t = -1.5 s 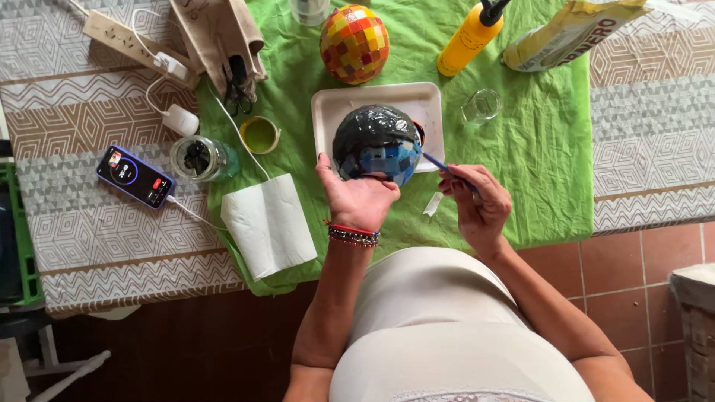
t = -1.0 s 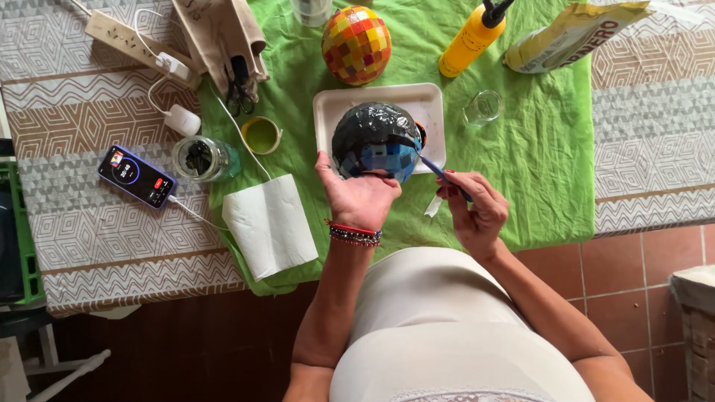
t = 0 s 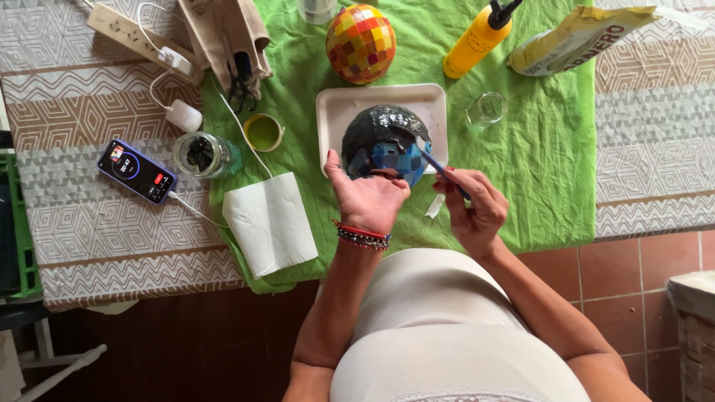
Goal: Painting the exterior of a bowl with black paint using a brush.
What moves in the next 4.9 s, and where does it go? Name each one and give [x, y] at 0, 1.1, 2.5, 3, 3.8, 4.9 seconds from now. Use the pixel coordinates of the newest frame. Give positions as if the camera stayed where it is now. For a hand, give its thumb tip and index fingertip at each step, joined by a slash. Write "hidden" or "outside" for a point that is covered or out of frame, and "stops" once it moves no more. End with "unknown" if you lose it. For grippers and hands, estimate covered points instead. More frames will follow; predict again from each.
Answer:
blue-handled spoon: [438, 168] [429, 171] [428, 183] [417, 184] [441, 170] [473, 137]
right hand: [445, 180]/[444, 170] [438, 187]/[430, 178] [433, 206]/[435, 199] [425, 207]/[425, 200] [446, 177]/[446, 170] [521, 146]/[504, 141]

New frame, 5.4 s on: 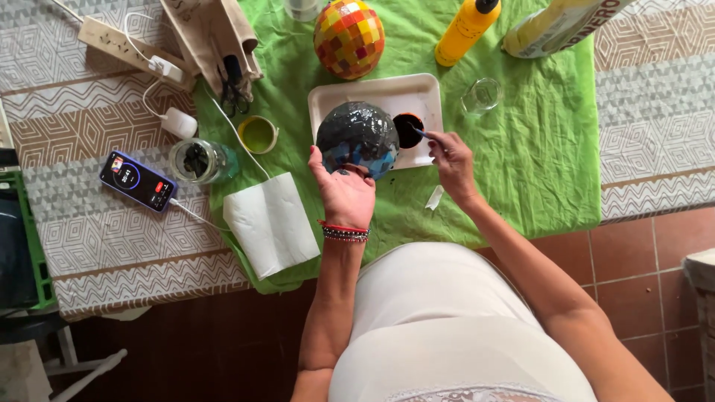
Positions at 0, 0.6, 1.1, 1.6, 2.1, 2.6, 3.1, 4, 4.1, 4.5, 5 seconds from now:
blue mosaic bowl with black coating: [357, 141] [352, 149] [348, 149] [357, 147] [373, 143] stops
blue-handled spoon: [428, 136] [425, 138] [447, 143] [463, 136] [429, 139] [428, 145] [427, 144] [430, 154] stops
left hand: [305, 141]/[344, 151] [303, 148]/[341, 155] [298, 149]/[333, 152] [306, 143]/[344, 154] [311, 132]/[358, 155] [309, 134]/[356, 154] [310, 133]/[365, 144] [319, 136]/[371, 133] stops
right hand: [432, 140]/[426, 132] [449, 135]/[439, 135] [473, 140]/[463, 141] [498, 135]/[486, 134] [463, 144]/[451, 136] [460, 156]/[449, 145] [462, 157]/[450, 146] [453, 164]/[442, 155] [451, 165]/[442, 157] [450, 167]/[440, 159] [456, 166]/[444, 157]

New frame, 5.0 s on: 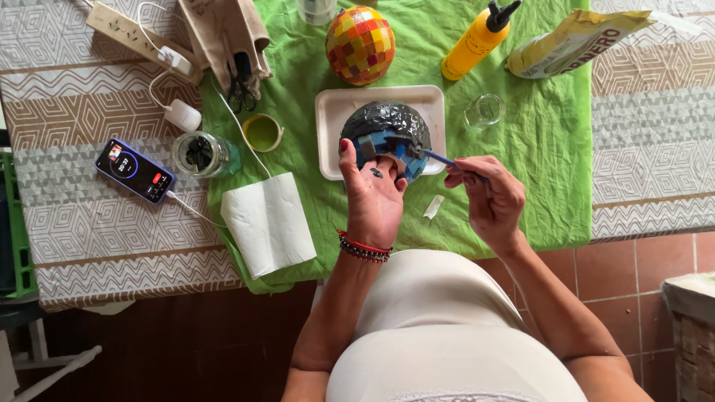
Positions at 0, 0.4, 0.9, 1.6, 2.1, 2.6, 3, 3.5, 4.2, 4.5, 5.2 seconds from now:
blue-handled spoon: [441, 160] [438, 162] [440, 164] [442, 160] [442, 160] [443, 160] [446, 147] [443, 149] [446, 143] [448, 156] [455, 128]
left hand: [336, 134]/[383, 137] [336, 134]/[381, 138] [335, 133]/[381, 138] [334, 134]/[380, 139] [334, 135]/[379, 139] [337, 141]/[379, 142] [346, 141]/[384, 145] [346, 143]/[383, 151] [336, 136]/[376, 154] [326, 135]/[367, 153] [327, 140]/[367, 159]
right hand: [467, 173]/[455, 164] [461, 172]/[450, 164] [463, 176]/[452, 167] [466, 172]/[456, 163] [466, 172]/[455, 163] [468, 169]/[458, 160] [470, 153]/[459, 145] [470, 153]/[458, 145] [468, 155]/[460, 144] [473, 165]/[463, 155] [485, 141]/[474, 129]

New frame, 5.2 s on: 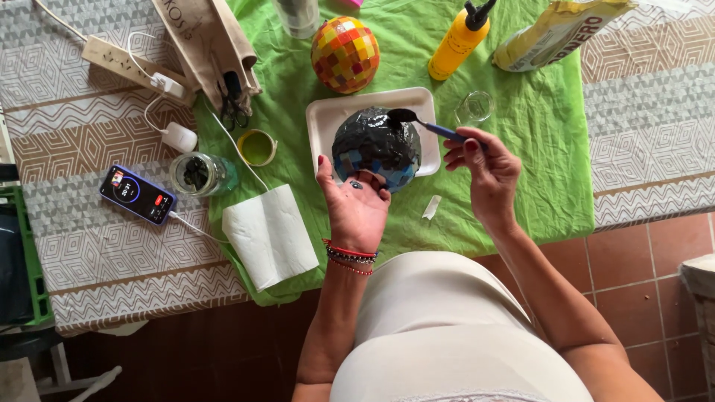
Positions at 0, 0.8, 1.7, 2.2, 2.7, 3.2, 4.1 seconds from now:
blue-handled spoon: [441, 131] [429, 161] [438, 150] [435, 154] [429, 156] [438, 162] [450, 146]
left hand: [314, 153]/[356, 168] [312, 148]/[360, 158] [317, 153]/[374, 156] [318, 156]/[374, 152] [321, 159]/[373, 151] [314, 162]/[369, 155] [313, 164]/[367, 160]
right hand: [471, 141]/[460, 130] [451, 178]/[445, 165] [471, 160]/[459, 151] [465, 162]/[455, 156] [461, 157]/[451, 151] [469, 165]/[460, 160] [486, 152]/[475, 146]

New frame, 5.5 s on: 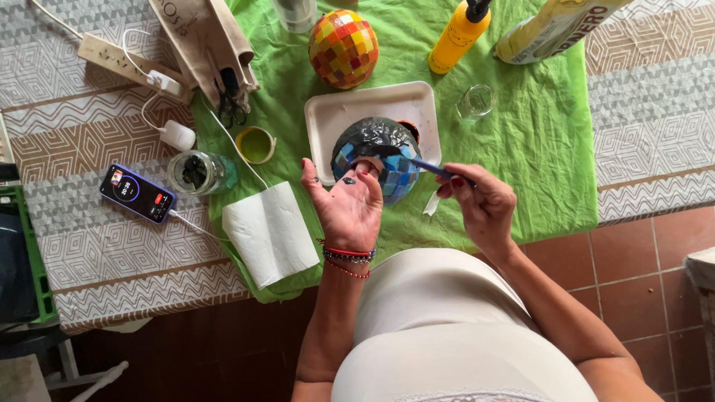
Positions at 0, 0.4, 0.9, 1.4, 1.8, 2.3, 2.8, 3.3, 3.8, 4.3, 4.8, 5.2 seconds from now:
blue-handled spoon: [428, 168] [431, 167] [429, 169] [443, 148] [431, 156] [431, 163] [448, 132] [430, 160] [425, 170] [426, 169] [428, 164] [429, 162]
left hand: [306, 161]/[359, 160] [306, 161]/[358, 157] [310, 161]/[361, 165] [317, 164]/[359, 163] [317, 166]/[358, 168] [314, 167]/[350, 175] [313, 158]/[351, 168] [312, 156]/[348, 159] stops
right hand: [454, 179]/[445, 168] [460, 178]/[451, 170] [457, 177]/[448, 169] [477, 157]/[465, 148] [462, 160]/[451, 152] [464, 165]/[453, 157] [483, 139]/[472, 131] [451, 174]/[445, 161] [448, 183]/[439, 172] [448, 178]/[440, 168] [453, 172]/[444, 164] [455, 172]/[446, 163]

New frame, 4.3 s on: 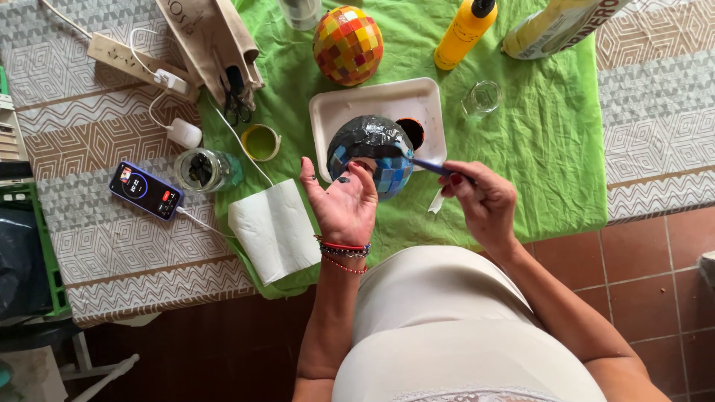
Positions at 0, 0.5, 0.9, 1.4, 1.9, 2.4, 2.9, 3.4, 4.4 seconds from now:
blue-handled spoon: [429, 166] [431, 161] [432, 159] [440, 149] [438, 152] [442, 153] [434, 164] [434, 159] [435, 155]
left hand: [301, 155]/[354, 157] [297, 156]/[350, 159] [301, 157]/[352, 158] [308, 158]/[352, 161] [309, 162]/[346, 161] [305, 162]/[343, 164] stops
right hand: [452, 176]/[443, 166] [456, 170]/[448, 161] [458, 169]/[450, 161] [473, 155]/[464, 146] [462, 167]/[457, 155] [465, 170]/[460, 158] [455, 178]/[450, 166] [451, 172]/[450, 161] [456, 163]/[453, 156]

